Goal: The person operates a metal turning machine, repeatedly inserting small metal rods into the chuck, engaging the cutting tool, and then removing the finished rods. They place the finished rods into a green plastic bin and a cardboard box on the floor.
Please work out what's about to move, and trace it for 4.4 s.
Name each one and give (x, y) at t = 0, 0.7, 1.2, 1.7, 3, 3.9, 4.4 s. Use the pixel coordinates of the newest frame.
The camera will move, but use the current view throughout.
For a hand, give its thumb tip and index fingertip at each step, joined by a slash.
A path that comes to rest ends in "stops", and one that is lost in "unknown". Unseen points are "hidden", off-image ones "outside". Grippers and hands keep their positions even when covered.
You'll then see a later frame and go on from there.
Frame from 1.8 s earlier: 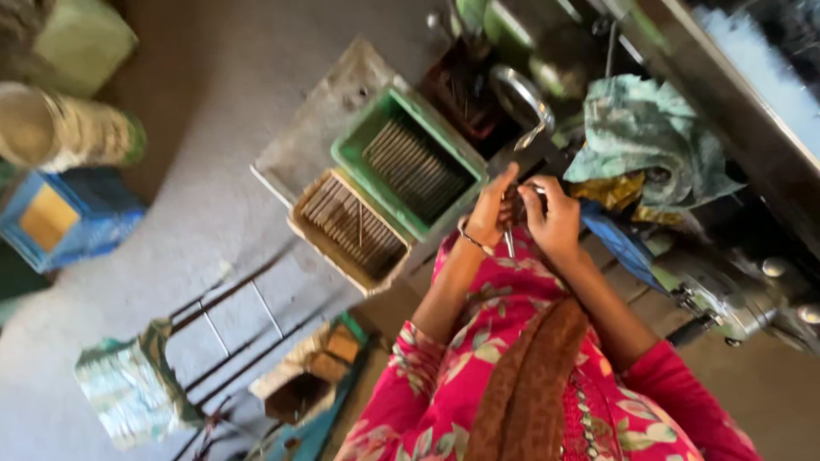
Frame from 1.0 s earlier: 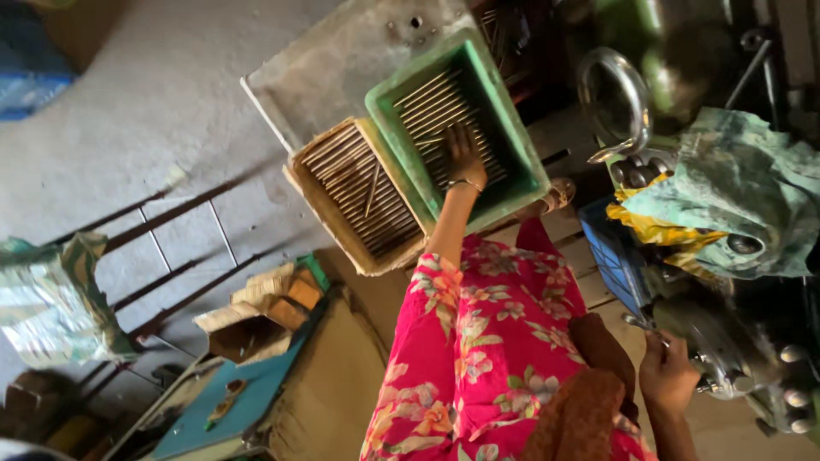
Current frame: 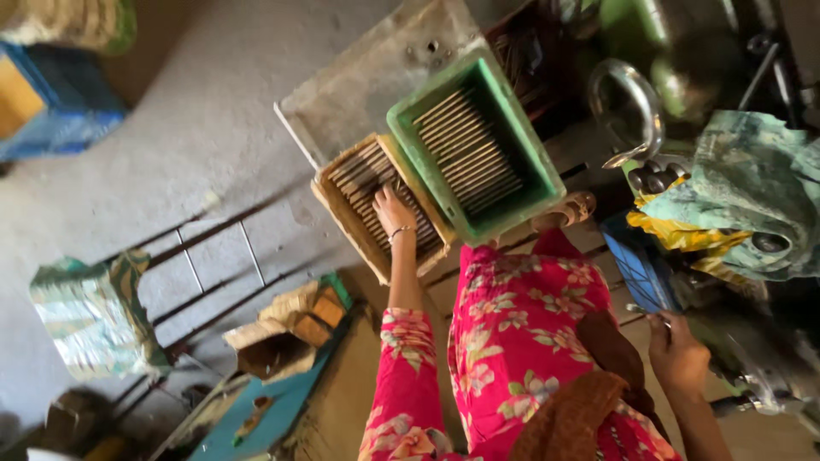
thin steel rod: (393, 190) (552, 280) (783, 412) outside outside hidden hidden
small metal driving dog clamp: (634, 309) (745, 355) outside outside outside outside outside
small metal clamp key: (657, 319) (779, 381) outside outside outside outside outside
left hand: (400, 191)/(391, 176) (492, 247)/(496, 238) outside outside outside outside outside
right hand: (651, 316)/(659, 313) (713, 377)/(721, 370) outside outside outside outside outside

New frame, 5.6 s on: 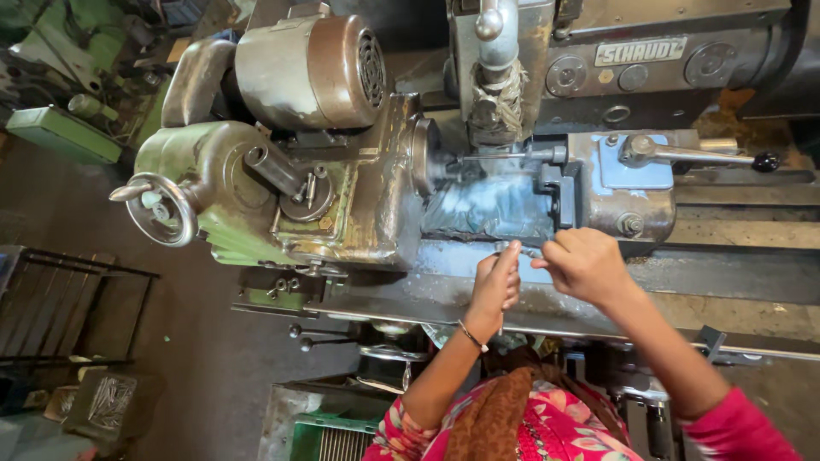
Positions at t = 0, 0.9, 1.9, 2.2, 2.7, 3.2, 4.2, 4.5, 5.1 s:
thin steel rod: hidden (488, 206) (508, 163) (501, 188) (500, 173) (495, 157) (495, 143) stops
thin steel rod: (493, 156) (493, 156) (493, 156) (494, 172) (493, 182) (487, 170) (463, 167) (416, 213) (396, 376)
small metal driving dog clamp: (506, 250) (476, 174) (474, 168) (474, 166) (470, 163) (466, 155) (464, 144) (464, 144) hidden
small metal driving dog clamp: (459, 161) (459, 161) (459, 161) (459, 172) (460, 190) (455, 186) (461, 158) (415, 205) (396, 387)
small metal clamp key: (533, 254) hidden hidden hidden hidden hidden hidden hidden (443, 369)
left hand: (514, 244)/(507, 271) (485, 176)/(480, 181) (487, 142)/(483, 142) (485, 162)/(487, 159) (472, 162)/(474, 163) (466, 157)/(466, 154) (476, 161)/(466, 161) (436, 204)/(421, 206) (412, 369)/(412, 381)
right hand: (536, 264)/(561, 261) (723, 174)/(745, 170) (722, 162)/(733, 159) (714, 164)/(722, 165) (714, 162)/(733, 160) (719, 167)/(739, 162) (604, 335)/(612, 333) (588, 320)/(588, 302) (449, 361)/(446, 378)

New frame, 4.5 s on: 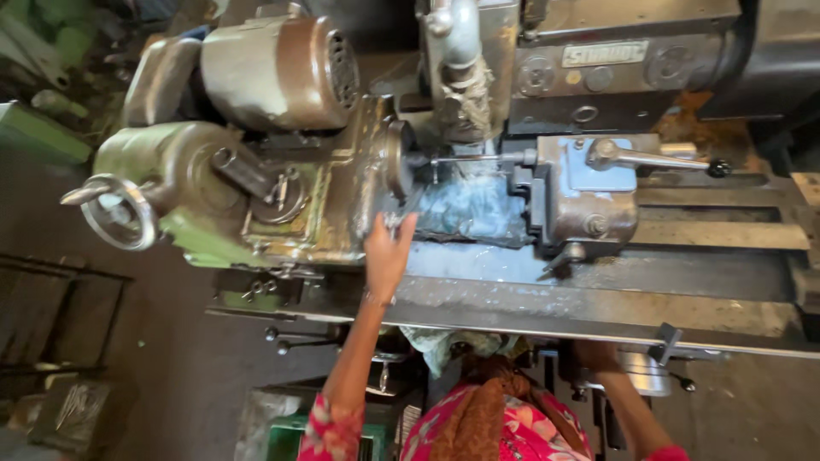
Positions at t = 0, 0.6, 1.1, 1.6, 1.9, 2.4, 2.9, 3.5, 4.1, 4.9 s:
thin steel rod: (392, 228) (371, 394) outside outside outside outside hidden hidden hidden hidden
small metal driving dog clamp: (391, 220) (371, 404) outside outside outside outside (378, 434) outside outside (460, 449)
small metal clamp key: hidden (420, 383) hidden hidden hidden outside (400, 421) hidden hidden hidden
left hand: (411, 220)/(397, 222) (389, 385)/(388, 397) outside outside outside outside (361, 444)/(381, 451) (351, 437)/(354, 427) (360, 448)/(359, 440) outside
right hand: (565, 331)/(565, 313) (427, 375)/(424, 392) (391, 436)/(391, 455) outside outside outside (397, 422)/(404, 415) (466, 438)/(467, 436) (466, 435)/(470, 432) (477, 426)/(482, 426)

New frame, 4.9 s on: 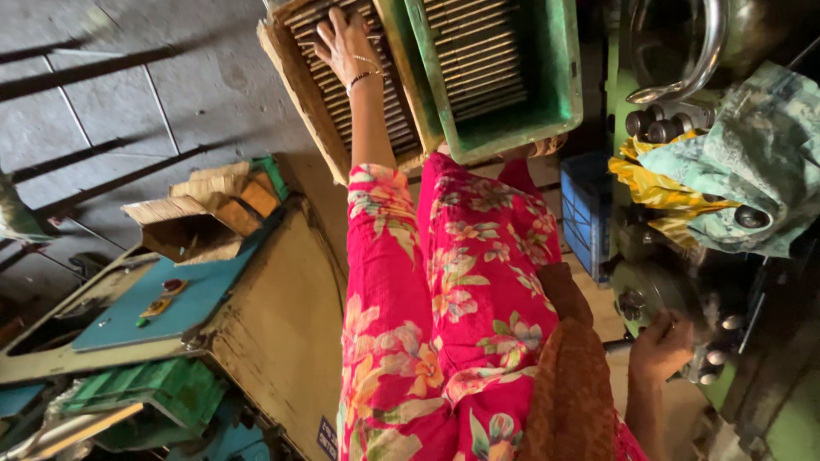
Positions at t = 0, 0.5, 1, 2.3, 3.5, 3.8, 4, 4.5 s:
thin steel rod: hidden (539, 143) (687, 323) (735, 456) outside outside outside outside
small metal driving dog clamp: (630, 305) (646, 254) (751, 326) outside outside outside outside outside
small metal clamp key: hidden hidden (795, 358) outside outside outside outside outside
left hand: (359, 36)/(361, 25) (540, 164)/(547, 153) (742, 315)/(740, 321) outside/(802, 430) outside outside outside outside
right hand: (663, 312)/(663, 316) (666, 262)/(673, 263) (782, 346)/(809, 353) outside outside outside outside outside

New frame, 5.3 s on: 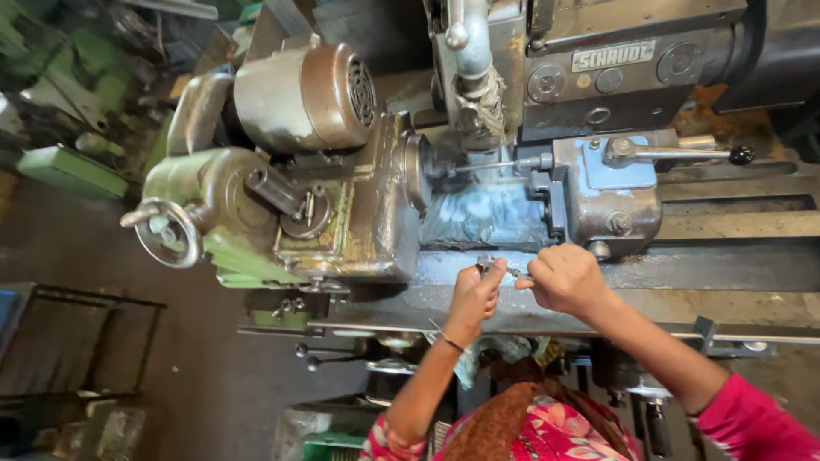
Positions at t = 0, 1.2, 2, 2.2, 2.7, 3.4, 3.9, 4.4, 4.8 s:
thin steel rod: (484, 166) (489, 160) (475, 169) (478, 166) (474, 161) (470, 181) (426, 207) outside (387, 391)
thin steel rod: hidden (493, 158) (484, 152) (486, 147) (482, 145) (481, 152) stops
small metal driving dog clamp: (452, 170) (457, 156) (447, 184) (448, 179) (446, 177) (438, 184) (416, 177) (402, 299) (389, 407)
small metal driving dog clamp: (487, 265) hidden (453, 154) (454, 150) (449, 148) (449, 157) stops
small metal clamp key: (516, 274) hidden hidden hidden hidden (772, 179) hidden hidden hidden
steel tailstock lever with black knob: (684, 154) (671, 159) (673, 140) (674, 138) (662, 144) (677, 138) (677, 138) (677, 138) hidden
left hand: (499, 261)/(491, 287) (479, 137)/(477, 140) (454, 156)/(453, 154) (455, 153)/(453, 149) (455, 147)/(456, 145) (433, 157)/(449, 152) (440, 181)/(431, 182) (354, 411)/(347, 405) (406, 388)/(404, 401)
right hand: (512, 277)/(543, 275) (697, 185)/(721, 182) (708, 150)/(723, 150) (706, 151)/(724, 146) (693, 158)/(708, 161) (758, 188)/(768, 205) (600, 335)/(601, 323) (535, 360)/(535, 340) (430, 376)/(427, 389)

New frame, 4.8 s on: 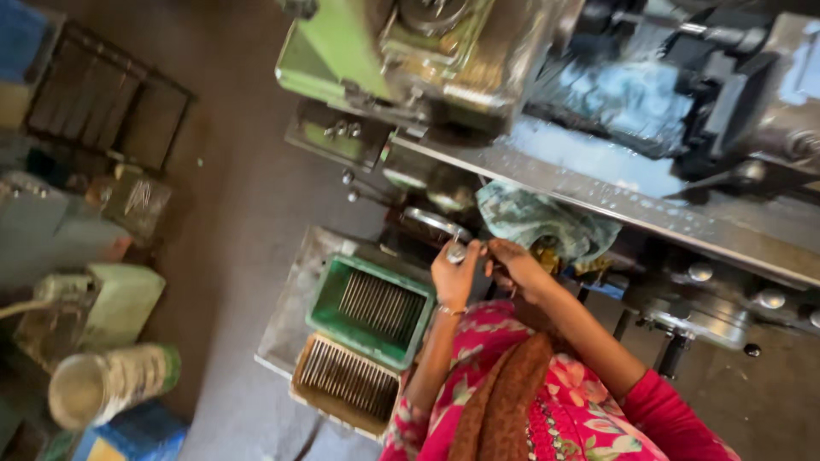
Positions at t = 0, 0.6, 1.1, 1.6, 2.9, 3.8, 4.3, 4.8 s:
thin steel rod: (456, 241) (403, 301) (394, 317) (428, 336) hidden hidden hidden hidden
thin steel rod: hidden hidden hidden hidden hidden hidden (356, 363) (412, 288)
small metal driving dog clamp: (456, 254) (447, 316) (429, 321) (417, 300) (556, 335) (540, 335) (520, 325) (432, 276)
small metal clamp key: hidden hidden hidden (427, 297) (574, 339) (557, 337) (535, 322) (455, 276)
left hand: (474, 243)/(466, 255) (448, 311)/(435, 316) (428, 313)/(418, 324) (406, 291)/(431, 308) (363, 369)/(340, 345) (369, 366)/(371, 357) (356, 357)/(357, 354) (403, 289)/(411, 284)
right hand: (497, 243)/(489, 254) (467, 295)/(469, 307) (450, 295)/(455, 311) (423, 295)/(427, 290) (570, 340)/(578, 337) (552, 338)/(559, 333) (529, 323)/(536, 322) (452, 277)/(455, 278)

